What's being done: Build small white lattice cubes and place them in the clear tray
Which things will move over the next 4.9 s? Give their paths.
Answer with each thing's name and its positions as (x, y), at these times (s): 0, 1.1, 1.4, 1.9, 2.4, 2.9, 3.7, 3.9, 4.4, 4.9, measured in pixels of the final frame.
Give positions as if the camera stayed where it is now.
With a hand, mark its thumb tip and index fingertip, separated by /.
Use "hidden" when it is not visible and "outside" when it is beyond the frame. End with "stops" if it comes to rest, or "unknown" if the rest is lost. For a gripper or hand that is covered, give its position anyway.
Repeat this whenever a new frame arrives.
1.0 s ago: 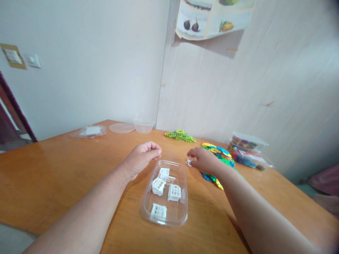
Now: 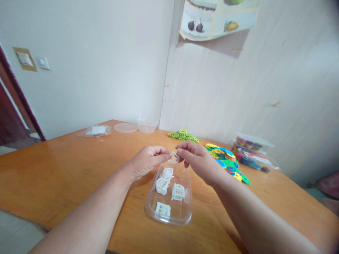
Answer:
white lattice panel: (174, 157) (172, 155) (170, 156) (168, 158) (169, 164) (165, 195) (163, 209) (162, 210) (162, 212) (164, 210)
left hand: (171, 156)/(171, 158) (165, 152)/(167, 154) (168, 152)/(167, 154) (167, 155)/(166, 155) (168, 161)/(167, 154) (166, 153)/(164, 151) stops
right hand: (177, 152)/(176, 151) (176, 156)/(178, 153) (176, 158)/(173, 156) (172, 163)/(170, 162) (175, 161)/(174, 163) (174, 189)/(175, 194) (168, 197)/(162, 204) (166, 199)/(153, 208) (166, 203)/(154, 213) (173, 185)/(161, 191)

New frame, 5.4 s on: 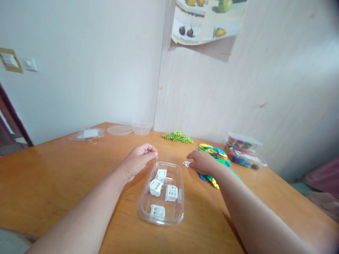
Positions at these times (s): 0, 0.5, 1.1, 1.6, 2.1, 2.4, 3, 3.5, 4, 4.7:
white lattice panel: (187, 163) (186, 163) (168, 160) (164, 162) (163, 159) (158, 159) (161, 180) (157, 209) stops
left hand: (157, 154)/(156, 154) (158, 154)/(157, 154) (164, 158)/(163, 162) (163, 161)/(161, 164) (163, 155)/(162, 161) (160, 158)/(160, 156) (159, 154)/(158, 150) (159, 154)/(158, 152) stops
right hand: (190, 164)/(188, 159) (189, 163)/(186, 160) (171, 165)/(167, 157) (172, 158)/(169, 159) (169, 159)/(168, 161) (164, 164)/(162, 164) (168, 176)/(167, 180) (166, 199)/(170, 207) (166, 197)/(172, 206) (189, 165)/(191, 165)

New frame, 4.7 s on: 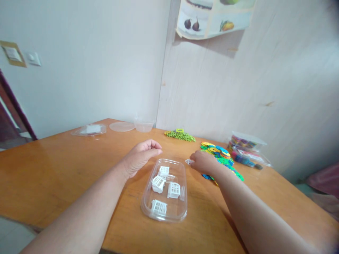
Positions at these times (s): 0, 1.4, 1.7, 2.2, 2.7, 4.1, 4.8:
white lattice panel: (189, 162) (163, 151) (165, 156) (165, 150) (166, 155) (163, 165) (159, 205)
left hand: (162, 151)/(161, 150) (162, 151)/(161, 148) (165, 154)/(164, 151) (161, 149)/(165, 151) (164, 154)/(166, 151) (164, 157)/(164, 151) (162, 153)/(161, 151)
right hand: (192, 163)/(193, 163) (172, 156)/(167, 149) (173, 154)/(168, 151) (171, 150)/(168, 148) (171, 154)/(166, 152) (171, 161)/(171, 164) (171, 197)/(173, 203)

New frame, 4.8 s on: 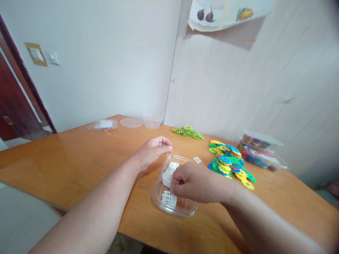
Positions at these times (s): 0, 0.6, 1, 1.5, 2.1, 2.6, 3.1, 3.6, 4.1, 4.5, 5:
white lattice panel: (197, 159) (197, 159) (197, 159) (197, 159) (197, 159) (194, 159) (196, 145) (177, 152) (174, 146) (174, 156) (175, 151)
right hand: (180, 191)/(183, 197) (175, 191)/(181, 198) (174, 189)/(176, 198) (174, 193)/(161, 197) (201, 154)/(200, 156) (197, 159)/(196, 159) (198, 144)/(194, 140) (179, 151)/(178, 143) (177, 151)/(174, 143) (181, 150)/(177, 148) (179, 152)/(180, 152)

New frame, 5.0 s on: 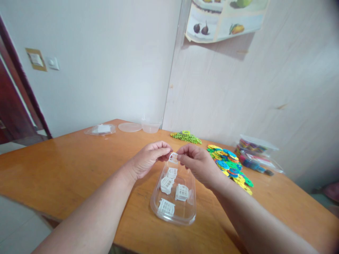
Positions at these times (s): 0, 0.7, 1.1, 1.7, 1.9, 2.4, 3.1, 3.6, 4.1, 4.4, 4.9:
white lattice panel: (173, 157) (172, 157) (170, 158) (169, 170) (170, 188) (167, 206) stops
left hand: (171, 150)/(172, 153) (171, 153)/(172, 150) (171, 154)/(171, 152) (166, 147)/(167, 145) (167, 148)/(168, 147) (168, 149)/(168, 148) (164, 146)/(163, 148) (157, 149)/(157, 151) (154, 152)/(154, 153) (149, 147)/(148, 148) (114, 140)/(114, 141)
right hand: (178, 157)/(178, 157) (177, 156)/(175, 154) (173, 160)/(173, 159) (175, 170)/(175, 167) (175, 184)/(173, 186) (176, 199)/(177, 205) (169, 180)/(174, 188) (195, 147)/(193, 159) (197, 162)/(197, 174) (195, 165)/(196, 176) (192, 166)/(193, 177)

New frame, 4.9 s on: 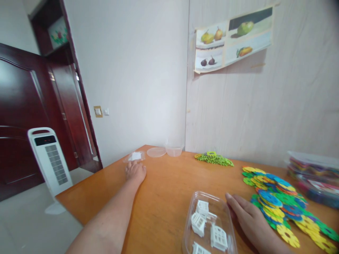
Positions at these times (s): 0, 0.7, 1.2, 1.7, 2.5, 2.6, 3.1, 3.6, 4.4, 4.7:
clear plastic tray: (210, 229) (210, 229) (210, 229) (210, 229) (210, 229) (210, 229) (211, 232) outside outside outside
clear lid with red and white label: (135, 157) (136, 157) (137, 156) (157, 165) (245, 206) (260, 211) (298, 249) (281, 244) (236, 242) (235, 240)
left hand: (145, 166)/(145, 167) (147, 162)/(142, 161) (144, 160)/(142, 151) unknown
right hand: (225, 197)/(230, 211) (227, 195)/(233, 212) (226, 195)/(233, 211) (225, 194)/(232, 210) (267, 198)/(261, 202) (282, 204)/(277, 210) (324, 234)/(321, 247) (298, 220)/(300, 230) (245, 214)/(249, 222) (244, 213)/(248, 221)

